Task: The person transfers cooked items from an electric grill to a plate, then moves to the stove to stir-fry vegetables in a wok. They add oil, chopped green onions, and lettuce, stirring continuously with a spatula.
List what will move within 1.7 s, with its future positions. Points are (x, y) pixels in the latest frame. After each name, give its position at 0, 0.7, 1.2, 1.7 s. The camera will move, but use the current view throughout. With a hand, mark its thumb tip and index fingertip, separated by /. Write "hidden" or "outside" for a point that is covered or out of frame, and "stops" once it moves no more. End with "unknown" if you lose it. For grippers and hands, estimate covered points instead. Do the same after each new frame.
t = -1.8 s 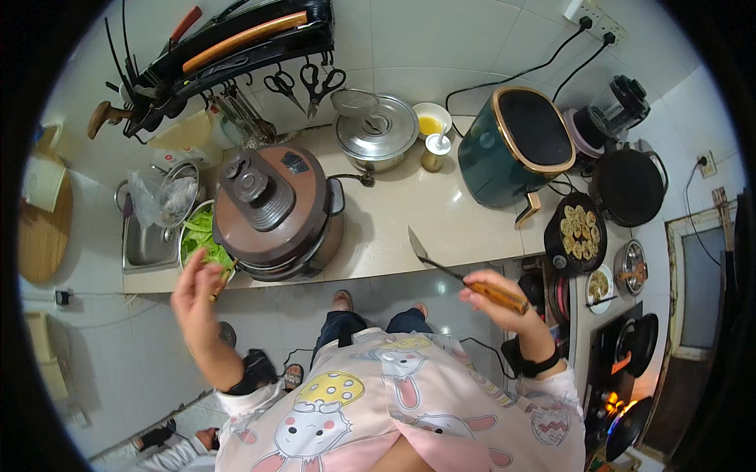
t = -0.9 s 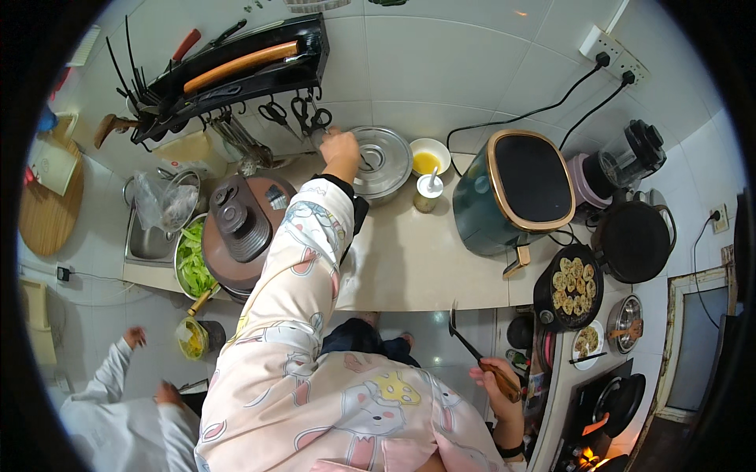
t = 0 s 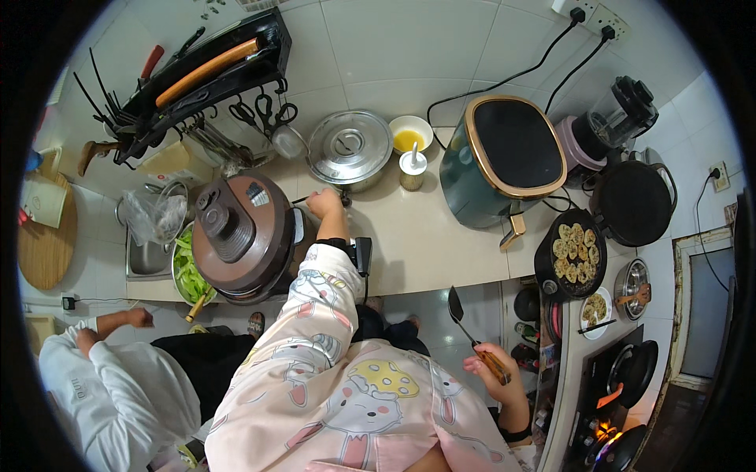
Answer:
metal spatula with wooden handle: (472, 340) (480, 325) (457, 299) (467, 295)
left hand: (326, 188)/(321, 187) (341, 179)/(344, 179) (363, 189)/(366, 190) (354, 151)/(335, 146)
right hand: (476, 365)/(476, 350) (485, 368)/(479, 352) (470, 356)/(468, 328) (472, 356)/(477, 329)

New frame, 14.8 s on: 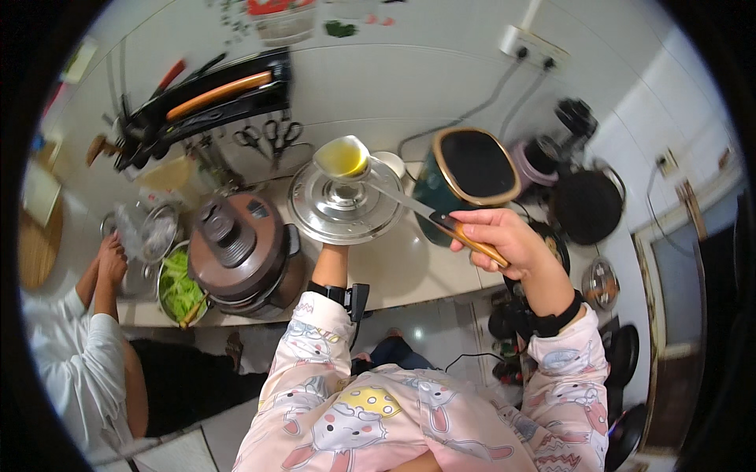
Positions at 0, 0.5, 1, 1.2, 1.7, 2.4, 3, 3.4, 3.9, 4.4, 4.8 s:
metal spatula with wooden handle: (416, 206) (573, 390) (648, 466) outside (618, 457) (611, 460) stops
round stainless steel pot lid: hidden hidden (640, 419) (644, 425) (629, 386) (418, 271) (316, 164) (333, 171) (327, 178) (331, 178) (363, 200)
right hand: (466, 228)/(450, 219) (584, 436)/(579, 418) unknown

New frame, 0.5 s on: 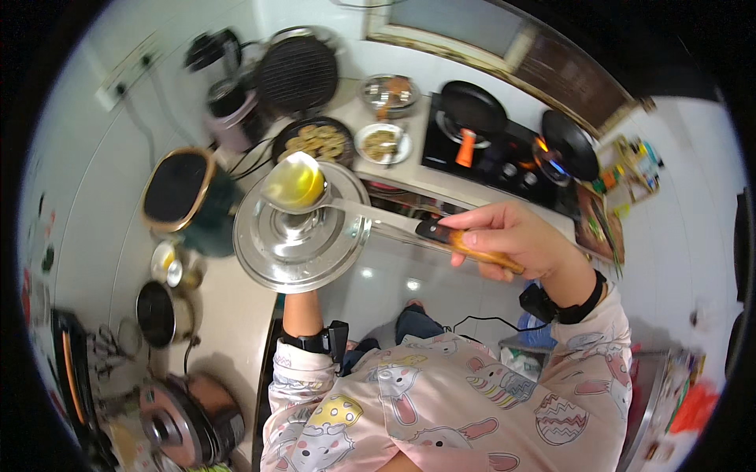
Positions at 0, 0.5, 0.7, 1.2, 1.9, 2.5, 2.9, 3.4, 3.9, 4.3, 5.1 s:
metal spatula with wooden handle: (396, 221) (620, 147) (628, 149) (587, 165) (584, 173) (581, 181) (581, 181) (581, 181) (581, 181) (581, 181) (586, 166)
round stainless steel pot lid: hidden (551, 128) (565, 126) (501, 122) (220, 301) (137, 322) (150, 307) (157, 314) (154, 313) (164, 308) (164, 308)
right hand: (467, 239)/(441, 229) (653, 167)/(642, 160) (649, 165)/(644, 166) (595, 190)/(595, 180) (589, 186)/(603, 178) (482, 229)/(499, 208) (442, 225)/(455, 199) (448, 240)/(459, 211) (451, 245)/(463, 217) (519, 282)/(527, 268) (582, 198)/(592, 180)

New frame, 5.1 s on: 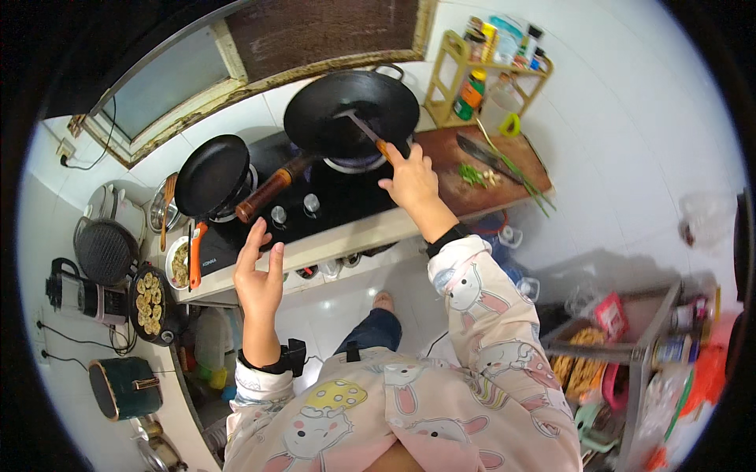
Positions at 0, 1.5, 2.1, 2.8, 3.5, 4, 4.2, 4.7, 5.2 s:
metal spatula with wooden handle: (371, 135) (401, 115) (414, 127) (417, 108) stops
clear plastic bag of dried chilies: (705, 219) (705, 219) (705, 219) (705, 219) (716, 246) (715, 224) (712, 219) (713, 224) (700, 191)
few dried red chilies: hidden hidden hidden hidden hidden hidden (702, 224) (717, 220) (622, 106)
left hand: (277, 247)/(262, 224) (301, 166)/(289, 145) (447, 173)/(446, 158) (520, 168)/(521, 158) (667, 223)/(663, 226) (682, 214)/(682, 221) (681, 209)/(679, 216) (673, 192)/(668, 196) (621, 107)/(624, 122)
right hand: (390, 184)/(393, 147) (429, 117)/(426, 114) (454, 142)/(454, 121) (590, 144)/(594, 139) (691, 243)/(692, 245) (693, 225)/(695, 225) (701, 217)/(701, 217) (721, 220)/(721, 216) (629, 108)/(626, 103)

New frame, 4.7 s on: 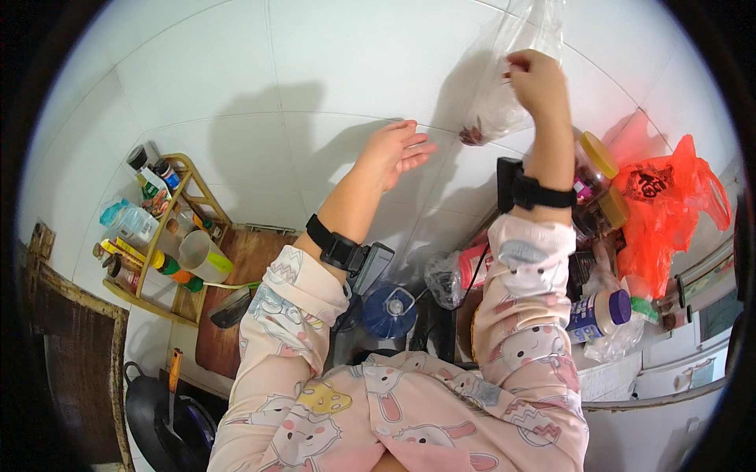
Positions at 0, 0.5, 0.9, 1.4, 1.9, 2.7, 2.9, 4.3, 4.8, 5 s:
clear plastic bag of dried chilies: (510, 83) (459, 124) stops
few dried red chilies: (510, 71) (219, 193) (187, 262) (166, 406) (171, 450) (161, 451) (160, 451) (161, 450) (170, 453) (172, 446)
left hand: (413, 121)/(413, 123) (214, 205)/(246, 199) (262, 305)/(252, 285) (163, 420)/(161, 406) (174, 465)/(173, 459) (166, 458)/(164, 455) (162, 459)/(160, 458) (163, 456)/(162, 455) (170, 462)/(166, 461) (181, 462)/(174, 462)
right hand: (517, 65)/(512, 57) (222, 185)/(215, 180) (185, 253)/(179, 249) (157, 404)/(155, 405) (163, 442)/(161, 445) (159, 452)/(159, 450) (160, 450)/(161, 450) (162, 450)/(163, 447) (159, 433)/(157, 431) (166, 431)/(163, 430)

